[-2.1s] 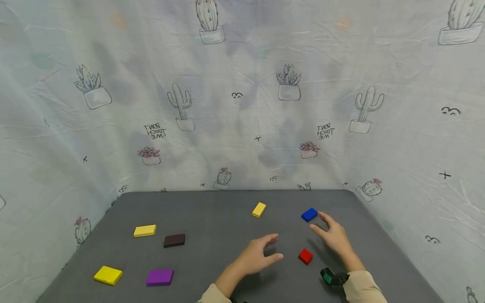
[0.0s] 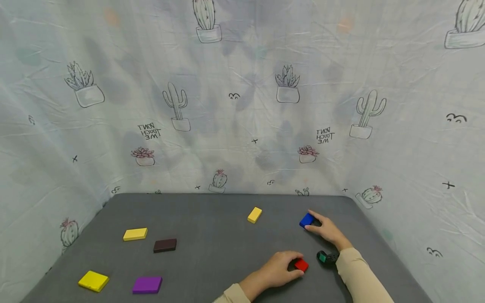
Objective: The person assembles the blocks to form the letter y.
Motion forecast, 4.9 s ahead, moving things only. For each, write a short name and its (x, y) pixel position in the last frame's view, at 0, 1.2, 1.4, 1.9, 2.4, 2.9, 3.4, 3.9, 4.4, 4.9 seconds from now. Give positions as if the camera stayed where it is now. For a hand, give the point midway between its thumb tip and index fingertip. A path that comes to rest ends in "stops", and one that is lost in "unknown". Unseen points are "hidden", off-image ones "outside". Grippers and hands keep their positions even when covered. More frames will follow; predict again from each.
small red block: (302, 265) (301, 264) (302, 265) (300, 263) (300, 262) (298, 261) (294, 263) (281, 260) (266, 252) (254, 247)
blue block: (306, 221) (305, 221) (305, 221) (306, 220) (307, 219) (307, 222) (306, 228) (303, 230) (287, 229) (269, 227)
left hand: (304, 268) (305, 268) (305, 268) (303, 265) (302, 265) (300, 264) (296, 266) (283, 263) (267, 255) (255, 249)
right hand: (306, 221) (304, 222) (304, 222) (305, 220) (305, 219) (307, 222) (306, 227) (302, 230) (286, 229) (268, 227)

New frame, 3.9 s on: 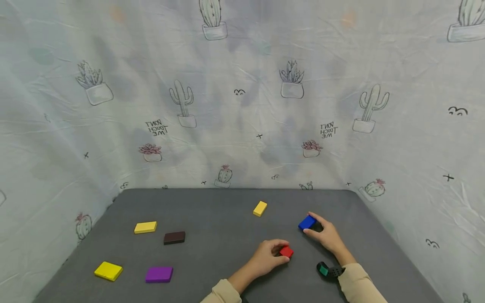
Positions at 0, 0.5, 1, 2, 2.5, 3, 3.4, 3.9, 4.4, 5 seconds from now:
small red block: (286, 252) (271, 244) (260, 240) (247, 234) (246, 233) (245, 232) (244, 231) (244, 231) (245, 228) (247, 227)
blue block: (307, 223) (292, 222) (275, 221) (258, 219) (254, 218) stops
left hand: (289, 254) (272, 246) (261, 241) (248, 234) (247, 234) (246, 233) (245, 232) (244, 231) (245, 228) (246, 227)
right hand: (306, 223) (290, 222) (273, 220) (255, 218) (252, 218) stops

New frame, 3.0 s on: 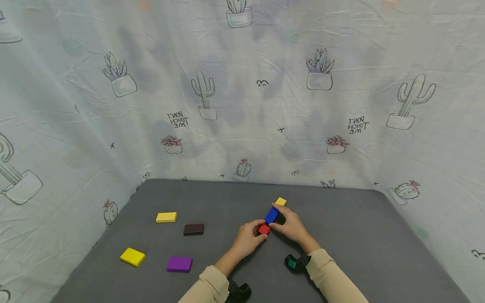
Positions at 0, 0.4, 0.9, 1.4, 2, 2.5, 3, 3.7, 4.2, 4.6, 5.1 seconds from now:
left hand: (265, 230) (264, 229) (263, 228) (264, 225) (265, 224) (266, 223) (266, 224) (255, 225) (237, 228) (214, 233) (181, 241)

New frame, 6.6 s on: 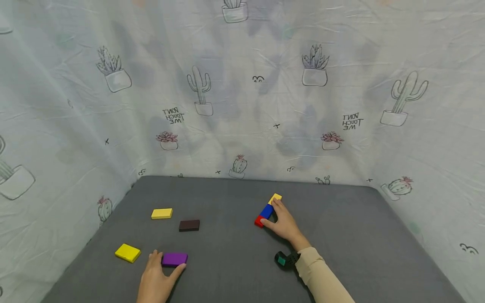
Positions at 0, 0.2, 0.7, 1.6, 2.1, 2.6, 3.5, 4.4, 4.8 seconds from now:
purple block: (174, 259) (174, 259) (172, 257) (172, 253) (175, 249) (185, 239) (219, 224) (241, 213) (243, 212)
left hand: (169, 262) (171, 262) (167, 260) (167, 254) (169, 251) (178, 241) (214, 225) (237, 214) (239, 213)

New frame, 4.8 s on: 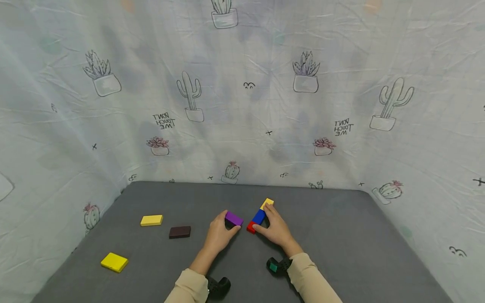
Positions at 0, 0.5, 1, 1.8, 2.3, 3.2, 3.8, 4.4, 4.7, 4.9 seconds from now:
left hand: (230, 220) (233, 218) (235, 217) (237, 218) (237, 219) (238, 221) (233, 223) (225, 231) (216, 235) (211, 236)

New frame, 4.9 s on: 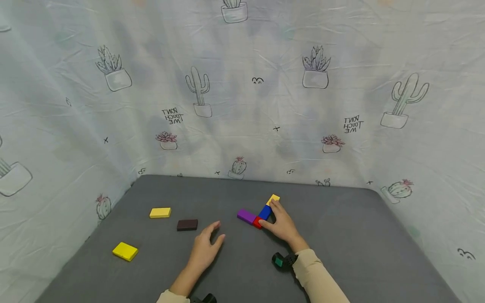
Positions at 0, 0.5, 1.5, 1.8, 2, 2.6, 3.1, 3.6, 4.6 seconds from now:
dark brown block: (187, 225) (187, 225) (187, 225) (188, 224) (188, 224) (187, 224) (188, 225) (191, 223) (219, 212)
left hand: (218, 230) (188, 222) (182, 228) (182, 227) (182, 227) (182, 228) (183, 228) (186, 226) (214, 213)

